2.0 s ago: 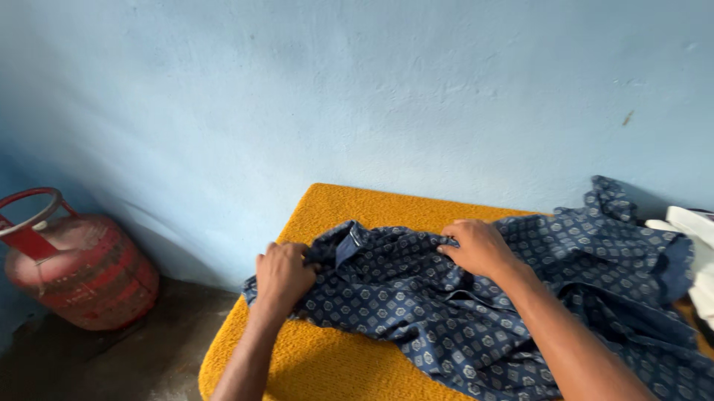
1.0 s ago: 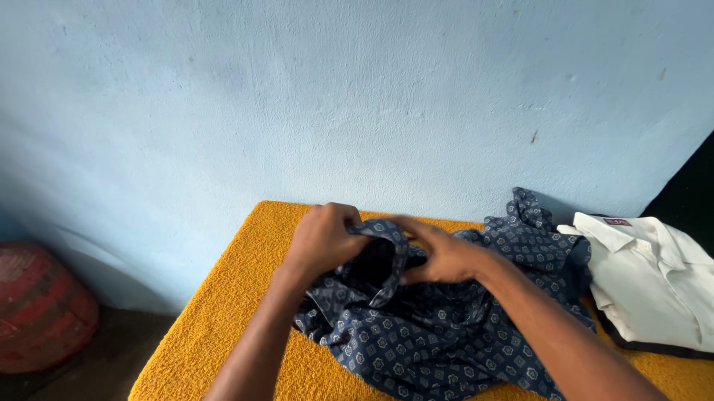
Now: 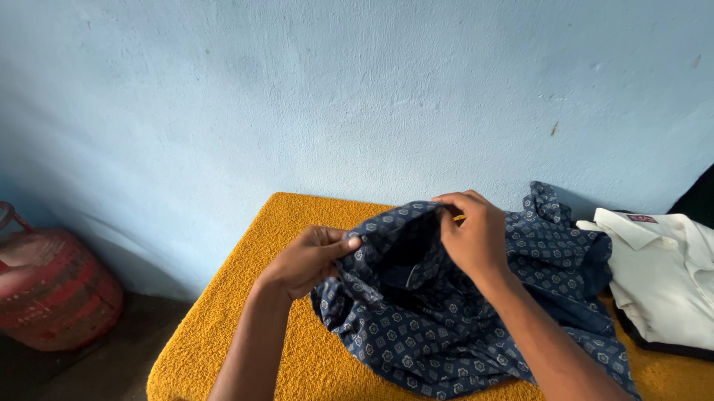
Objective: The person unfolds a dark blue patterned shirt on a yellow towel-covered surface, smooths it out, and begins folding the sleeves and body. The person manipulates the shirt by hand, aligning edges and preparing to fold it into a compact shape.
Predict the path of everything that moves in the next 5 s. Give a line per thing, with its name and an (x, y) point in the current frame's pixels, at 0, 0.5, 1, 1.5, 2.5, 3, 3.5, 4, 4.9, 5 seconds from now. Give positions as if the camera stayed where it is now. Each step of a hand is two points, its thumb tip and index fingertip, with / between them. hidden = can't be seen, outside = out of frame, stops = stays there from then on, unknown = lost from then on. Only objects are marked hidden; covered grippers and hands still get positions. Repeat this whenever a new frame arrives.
dark blue patterned shirt: (460, 306) (463, 309) (460, 310) (465, 297) (413, 187) (421, 269) (402, 256) (291, 159) (320, 295) (320, 297)
left hand: (358, 242)/(360, 256) (335, 253)/(352, 249) (346, 273)/(354, 262) (310, 250)/(308, 249) (281, 79)/(278, 64) (296, 329)/(285, 316) (338, 273)/(358, 245) (178, 142)/(166, 126) (495, 352)/(479, 337) (479, 369)/(453, 338)
right hand: (442, 208)/(435, 202) (420, 226)/(411, 200) (420, 212)/(412, 204) (415, 228)/(421, 230) (539, 75)/(544, 76) (563, 325)/(558, 320) (456, 267)/(454, 245) (344, 113)/(345, 94) (414, 235)/(459, 198) (404, 253)/(440, 205)

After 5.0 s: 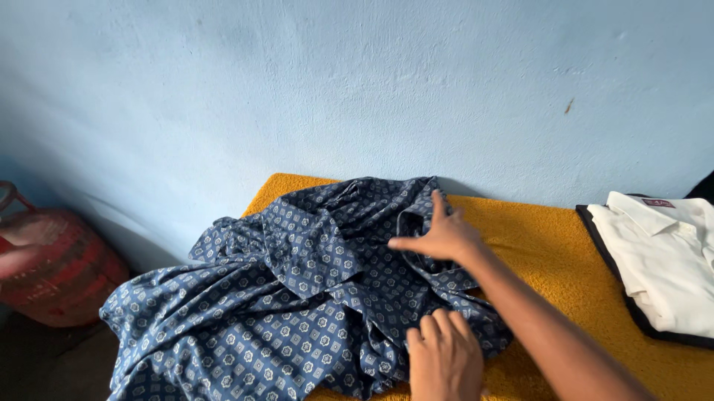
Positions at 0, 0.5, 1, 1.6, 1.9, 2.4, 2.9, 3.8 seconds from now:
dark blue patterned shirt: (312, 290) (364, 283) (419, 309) (394, 280) (400, 276) (422, 295) (410, 300) (424, 301)
left hand: (475, 369)/(448, 337) (551, 367)/(532, 340) (410, 274)/(431, 230) (285, 179)/(274, 152) (317, 242)/(278, 209) (286, 232)/(282, 230) (273, 205)/(266, 202) (278, 357)/(282, 359)
right hand: (401, 246)/(441, 196) (552, 192)/(566, 178) (497, 263)/(529, 267) (437, 211)/(430, 199) (419, 265)/(419, 261) (598, 315)/(627, 350) (619, 399)/outside outside

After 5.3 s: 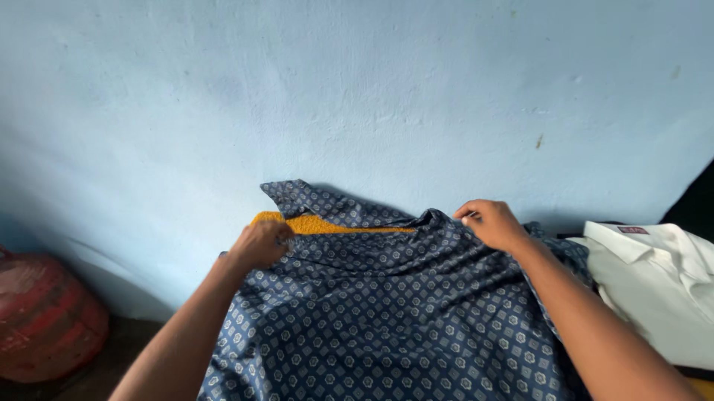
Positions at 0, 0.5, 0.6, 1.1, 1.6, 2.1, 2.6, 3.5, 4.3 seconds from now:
dark blue patterned shirt: (385, 306) (370, 306) (367, 302) (366, 299) (369, 297) (376, 299) (377, 314) (381, 329) (398, 344)
left hand: (283, 241)/(292, 231) (276, 251)/(281, 251) (270, 242)/(274, 247) (268, 222)/(272, 223) (280, 247)/(270, 245) (265, 222)/(263, 212) (235, 290)/(219, 289) (219, 296)/(199, 282) (243, 347)/(192, 327)
right hand: (462, 220)/(455, 215) (420, 226)/(421, 220) (421, 214)/(425, 210) (422, 210)/(428, 209) (421, 210)/(427, 208) (421, 214)/(429, 208) (456, 279)/(453, 248) (484, 270)/(492, 247) (527, 327)/(535, 295)

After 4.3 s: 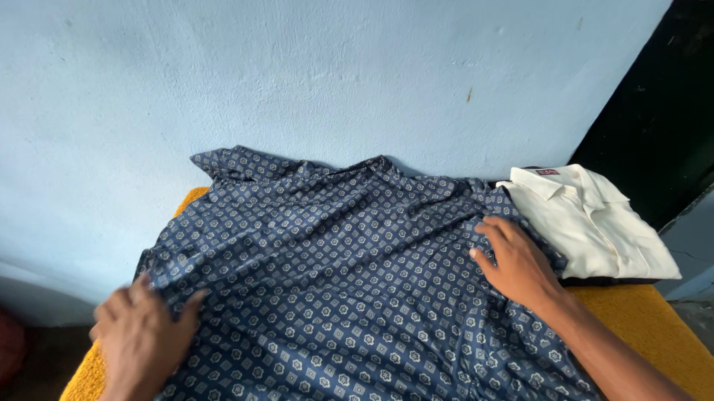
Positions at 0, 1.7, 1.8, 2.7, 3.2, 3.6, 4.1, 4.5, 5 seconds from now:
dark blue patterned shirt: (357, 284) (354, 292) (353, 293) (352, 247) (353, 242) (352, 249) (345, 244) stops
right hand: (471, 256)/(478, 229) (634, 395)/(623, 380) (626, 394)/(616, 380) (506, 220)/(496, 215) (503, 196)/(493, 189) (478, 229)/(481, 217) (467, 250)/(478, 232) (472, 245)/(475, 231) (458, 256)/(457, 211)

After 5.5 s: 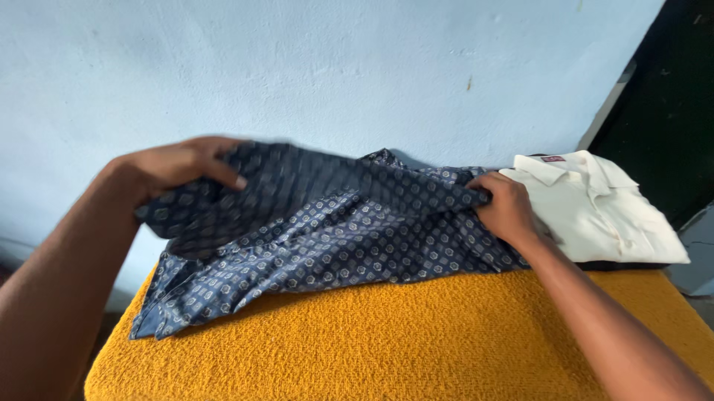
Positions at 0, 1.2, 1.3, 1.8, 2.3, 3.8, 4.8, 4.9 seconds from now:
dark blue patterned shirt: (351, 228) (345, 227) (343, 226) (342, 229) (341, 233) (335, 225) stops
left hand: (251, 184)/(254, 156) (204, 254)/(193, 259) (206, 257)/(192, 263) (193, 252)/(193, 248) (170, 268)/(151, 273) (475, 242)/(461, 209) (445, 253)/(455, 242) (447, 242)/(453, 227)
right hand: (479, 206)/(469, 187) (379, 229)/(377, 217) (382, 231)/(383, 221) (379, 210)/(387, 206) (445, 241)/(427, 219) (498, 221)/(504, 199) (556, 194)/(560, 165) (553, 193)/(561, 178)

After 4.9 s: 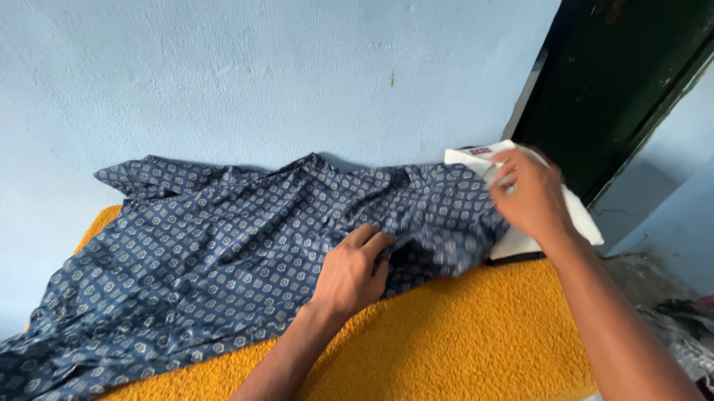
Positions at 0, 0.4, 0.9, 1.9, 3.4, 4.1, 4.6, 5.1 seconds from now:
dark blue patterned shirt: (262, 256) (271, 254) (267, 254) (291, 252) (321, 308) (318, 314) (322, 311) (314, 311)
left hand: (385, 260)/(390, 243) (384, 236)/(388, 224) (375, 272)/(396, 253) outside/(84, 356) outside (272, 371)/(244, 316) (248, 354)/(251, 348) (259, 374)/(245, 351)
right hand: (485, 194)/(491, 178) (467, 260)/(459, 246) (472, 238)/(463, 233) (467, 253)/(419, 241) (452, 313)/(459, 297) (370, 363)/(379, 293) (371, 318)/(368, 314) (362, 352)/(361, 334)

